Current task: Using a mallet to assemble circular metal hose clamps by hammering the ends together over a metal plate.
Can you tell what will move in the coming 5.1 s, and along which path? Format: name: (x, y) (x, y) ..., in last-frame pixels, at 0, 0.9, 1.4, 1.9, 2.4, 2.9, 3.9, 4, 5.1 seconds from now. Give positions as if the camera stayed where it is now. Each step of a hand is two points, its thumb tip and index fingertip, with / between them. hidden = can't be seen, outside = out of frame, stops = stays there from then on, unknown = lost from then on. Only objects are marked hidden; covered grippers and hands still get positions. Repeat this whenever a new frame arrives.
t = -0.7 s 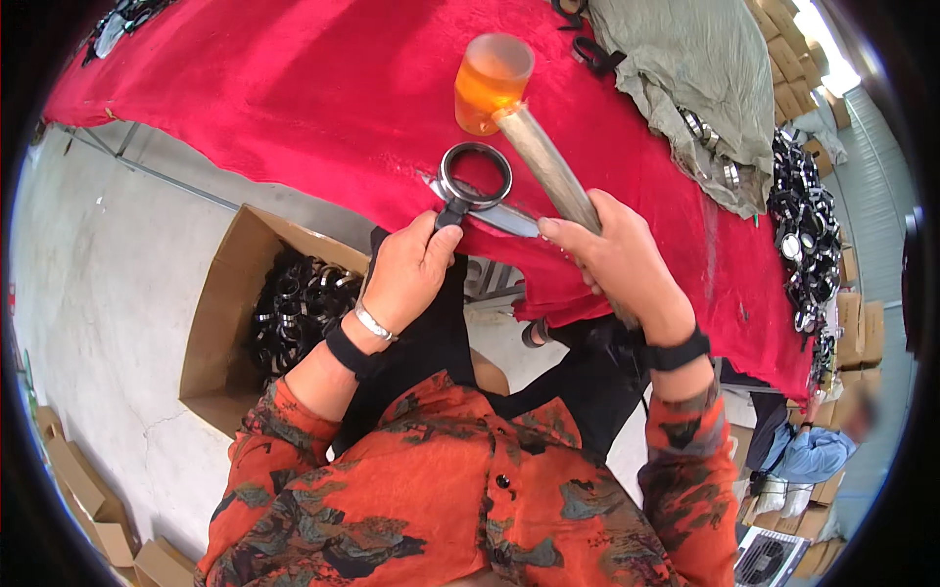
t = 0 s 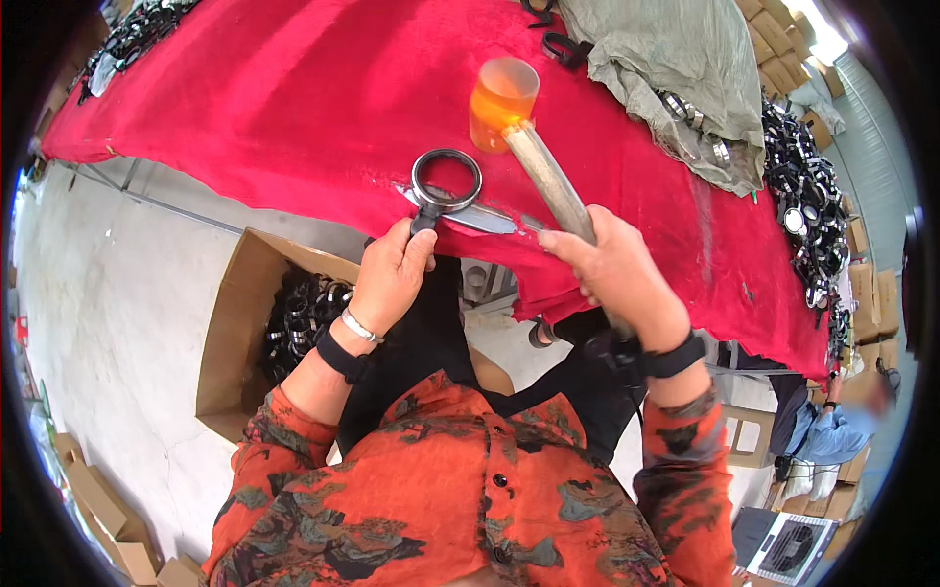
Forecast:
orange-headed mallet with wooden handle: (540, 164) (522, 148) (472, 152) (545, 234) (601, 249) (588, 262) (598, 224) (599, 227) (532, 152)
black ring clamp with metal band: (566, 50) (566, 50) (566, 50) (566, 50) (566, 50) (535, 82) (447, 188) (449, 188) (455, 187)
left hand: (430, 232)/(422, 251) (431, 234)/(420, 254) (432, 237)/(421, 254) (422, 227)/(424, 249) (295, 249)/(285, 241) (568, 52)/(571, 43) (407, 238)/(421, 246) (410, 237)/(423, 245) (430, 236)/(435, 259)
right hand: (546, 234)/(577, 241) (533, 243)/(571, 242) (509, 226)/(549, 212) (543, 325)/(575, 303) (590, 323)/(585, 326) (584, 345)/(578, 338) (574, 353)/(590, 312) (574, 356)/(591, 314) (537, 241)/(569, 245)

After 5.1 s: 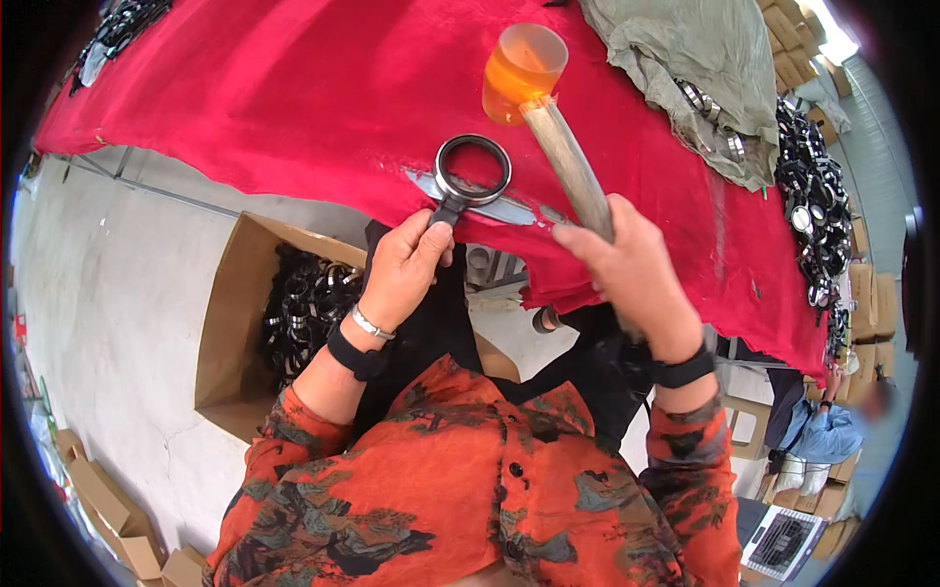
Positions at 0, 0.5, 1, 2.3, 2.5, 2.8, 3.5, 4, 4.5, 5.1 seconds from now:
orange-headed mallet with wooden handle: (554, 139) (536, 131) (530, 102) (580, 205) (605, 153) (598, 115) (536, 92) (549, 256) (585, 204) (537, 144)
right hand: (558, 234)/(589, 238) (559, 229)/(595, 226) (542, 219)/(587, 208) (574, 305)/(587, 304) (568, 267)/(586, 267) (579, 225)/(605, 235) (546, 225)/(595, 212) (555, 329)/(583, 309) (572, 308)/(579, 304) (544, 232)/(579, 233)

